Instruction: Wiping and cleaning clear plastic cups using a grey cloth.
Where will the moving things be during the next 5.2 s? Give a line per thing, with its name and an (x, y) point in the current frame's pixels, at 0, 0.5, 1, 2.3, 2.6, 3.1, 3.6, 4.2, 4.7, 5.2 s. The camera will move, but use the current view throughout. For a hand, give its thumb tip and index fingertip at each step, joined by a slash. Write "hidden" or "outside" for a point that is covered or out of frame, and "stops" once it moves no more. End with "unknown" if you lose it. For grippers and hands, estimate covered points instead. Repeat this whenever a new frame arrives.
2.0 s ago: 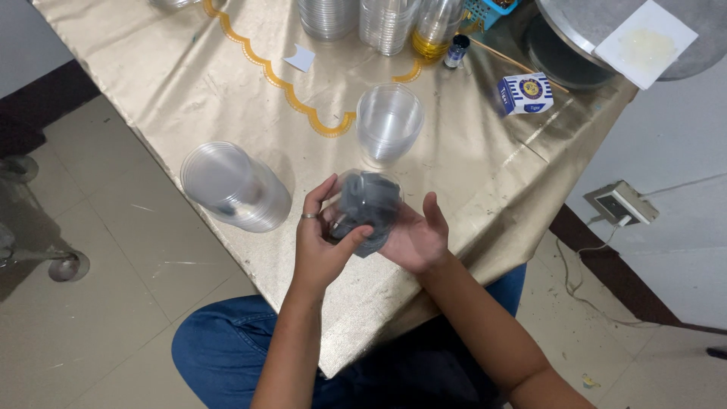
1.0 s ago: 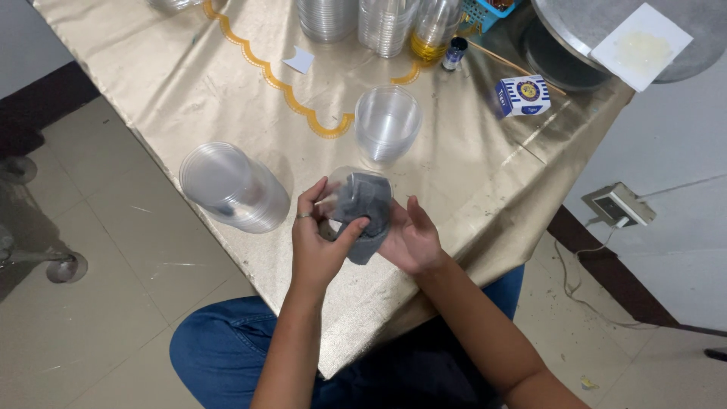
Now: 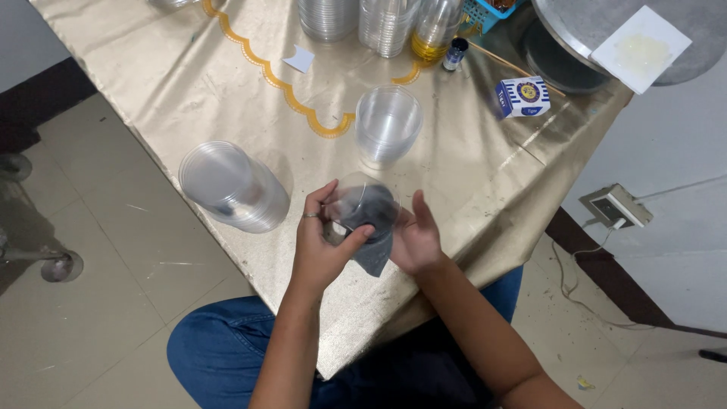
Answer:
grey cloth: (370, 225) (364, 213) (384, 213) (362, 207) (355, 228) (369, 221) (379, 216) (369, 236) (353, 202) (353, 223)
clear plastic cup: (359, 208) (360, 208) (351, 205) (348, 233) (343, 244) (353, 235) (361, 229) (342, 230) stops
left hand: (372, 230)/(337, 182) (371, 229)/(330, 185) (366, 227)/(318, 179) (311, 223)/(328, 191) (304, 219)/(297, 178) (323, 222)/(303, 178) (385, 247)/(351, 194) (329, 214)/(312, 186) (322, 215)/(318, 187) (326, 219)/(331, 193)
right hand: (424, 191)/(360, 195) (414, 195)/(354, 193) (426, 178)/(386, 175) (367, 254)/(357, 198) (365, 275)/(356, 207) (360, 254)/(359, 202) (381, 208)/(370, 192) (402, 209)/(356, 243) (340, 251)/(340, 244) (338, 259)/(349, 219)

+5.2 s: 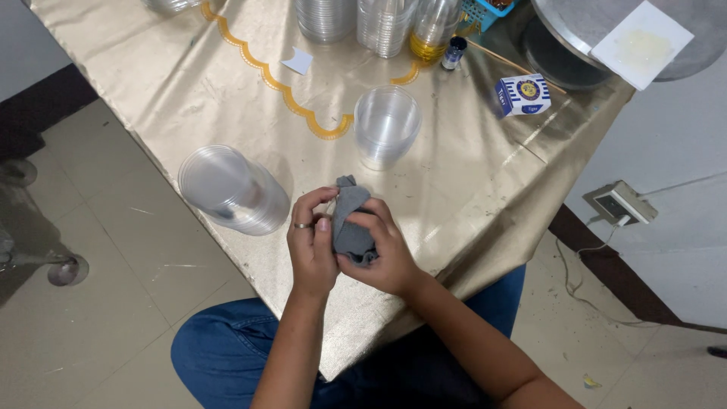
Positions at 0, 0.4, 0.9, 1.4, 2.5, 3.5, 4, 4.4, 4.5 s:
grey cloth: (353, 222) (359, 234) (371, 247) (365, 231) (363, 242) (366, 253) stops
clear plastic cup: (337, 227) (346, 240) (353, 236) (344, 218) (348, 232) stops
left hand: (325, 218)/(330, 192) (344, 241)/(342, 213) (361, 241)/(339, 212) (354, 238)/(304, 196) (369, 253)/(323, 196) (369, 254)/(327, 197) (363, 251)/(319, 197) stops
right hand: (339, 259)/(349, 218) (363, 247)/(360, 206) (380, 205)/(351, 216) (393, 203)/(362, 202) (392, 232)/(351, 199) (378, 256)/(358, 211) (377, 254)/(360, 213) stops

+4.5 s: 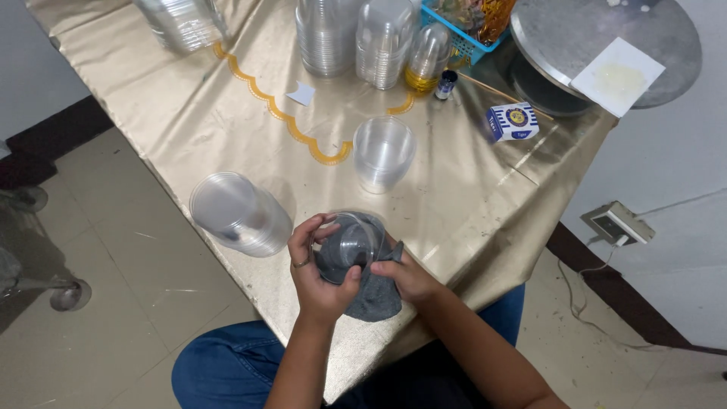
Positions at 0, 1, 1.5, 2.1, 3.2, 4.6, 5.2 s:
grey cloth: (365, 273) (365, 272) (367, 259) (374, 258) (359, 275) (364, 273) (365, 275)
clear plastic cup: (349, 245) (348, 243) (343, 246) (345, 236) (360, 148) (391, 139) (391, 139)
left hand: (361, 263)/(317, 217) (361, 257)/(320, 216) (376, 265)/(326, 230) (377, 252)/(325, 226) (390, 178)/(348, 133) (416, 163)/(367, 109) (416, 166)/(370, 105)
right hand: (375, 266)/(358, 230) (375, 255)/(358, 240) (370, 235)/(360, 233) (370, 231)/(361, 229) (349, 256)/(342, 243) (349, 251)/(341, 234) (351, 254)/(341, 237)

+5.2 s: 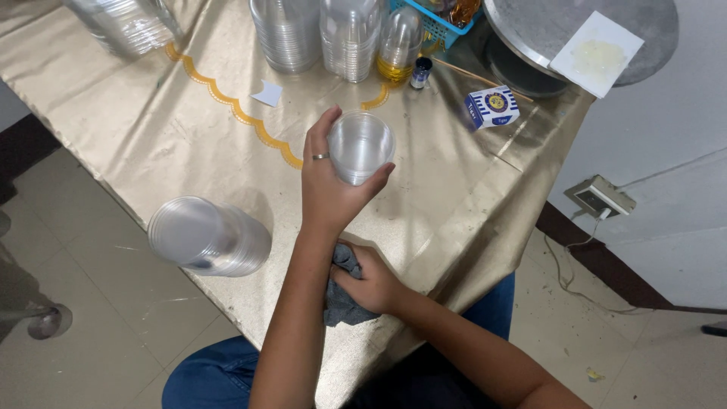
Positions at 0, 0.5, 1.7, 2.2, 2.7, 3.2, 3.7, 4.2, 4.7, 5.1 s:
short stack of clear plastic cups: (360, 151) (360, 151) (359, 153) (348, 158) (341, 161) (346, 163) (345, 166) (349, 164) (346, 169) (349, 171)
left hand: (389, 170)/(334, 109) (390, 171)/(325, 111) (388, 183)/(339, 121) (367, 162)/(320, 122) (350, 153)/(320, 127) (340, 150)/(327, 130) (332, 152)/(324, 129) (310, 143)/(336, 131) (319, 149)/(339, 132) (314, 149)/(339, 133)
right hand: (329, 268)/(317, 250) (328, 268)/(319, 255) (326, 270)/(323, 262) stops

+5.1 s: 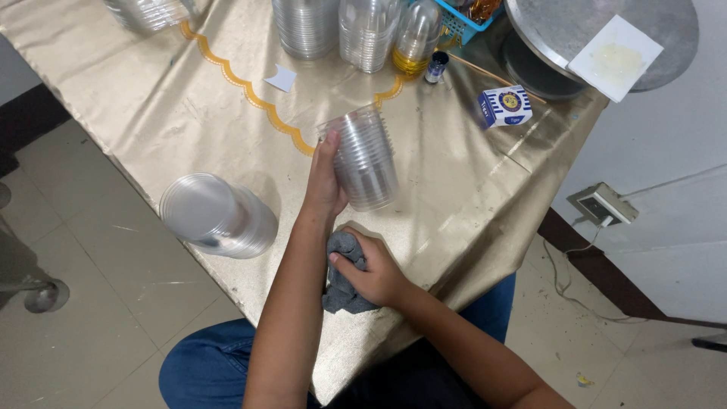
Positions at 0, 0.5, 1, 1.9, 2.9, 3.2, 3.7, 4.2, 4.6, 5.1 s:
grey cloth: (344, 275) (413, 232) (422, 188) (435, 170) (435, 165) (436, 163) (431, 172) (432, 166) (425, 163) (433, 162)
short stack of clear plastic cups: (362, 158) (366, 161) (384, 172) (386, 176) (385, 171) (387, 170) (386, 169) (391, 169) (389, 166) (392, 156)
left hand: (331, 131)/(355, 118) (356, 145)/(358, 118) (384, 156)/(383, 128) (383, 163)/(384, 131) (378, 163)/(382, 121) (378, 160)/(384, 125) (389, 157)/(374, 122) (378, 147)/(363, 124) (377, 146)/(358, 126) (396, 156)/(356, 118)
right hand: (331, 256)/(332, 249) (440, 215)/(444, 188) (420, 160)/(438, 124) (418, 157)/(422, 148) (412, 158)/(420, 147) (412, 155)/(419, 144) (415, 158)/(418, 145) (420, 146)/(422, 138) (425, 138)/(421, 136) (428, 139)/(436, 133)

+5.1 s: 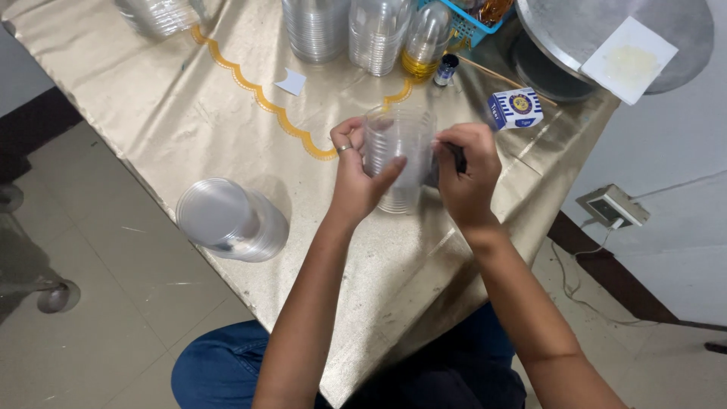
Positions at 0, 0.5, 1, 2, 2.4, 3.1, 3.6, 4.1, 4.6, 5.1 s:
grey cloth: (441, 165) (434, 195) (439, 236) (421, 264) (380, 293) (401, 279) (358, 319) (356, 327) (339, 312) (321, 270)
short stack of clear plastic cups: (399, 158) (399, 148) (405, 145) (412, 156) stops
tall stack of upside-down clear plastic cups: (231, 219) (231, 219) (231, 219) (231, 219) (231, 219) (313, 276) (300, 289) (315, 270) (302, 252) (270, 209)
clear plastic cup: hidden hidden hidden hidden hidden hidden hidden (317, 281) (268, 312) (310, 312)
left hand: (403, 159)/(362, 121) (419, 178)/(357, 109) (425, 190)/(384, 116) (332, 279)/(308, 283) (286, 223)/(163, 216) (350, 285)/(258, 260) (343, 310)/(257, 294) (369, 296)/(287, 248) (329, 326)/(223, 278) (343, 337)/(249, 282)
right hand: (435, 141)/(443, 135) (424, 166)/(418, 144) (443, 206)/(459, 187) (471, 236)/(416, 228) (435, 245)/(381, 252) (462, 244)/(383, 238) (343, 336)/(340, 249) (334, 309)/(333, 233) (320, 306)/(333, 223) (302, 258)/(312, 179)

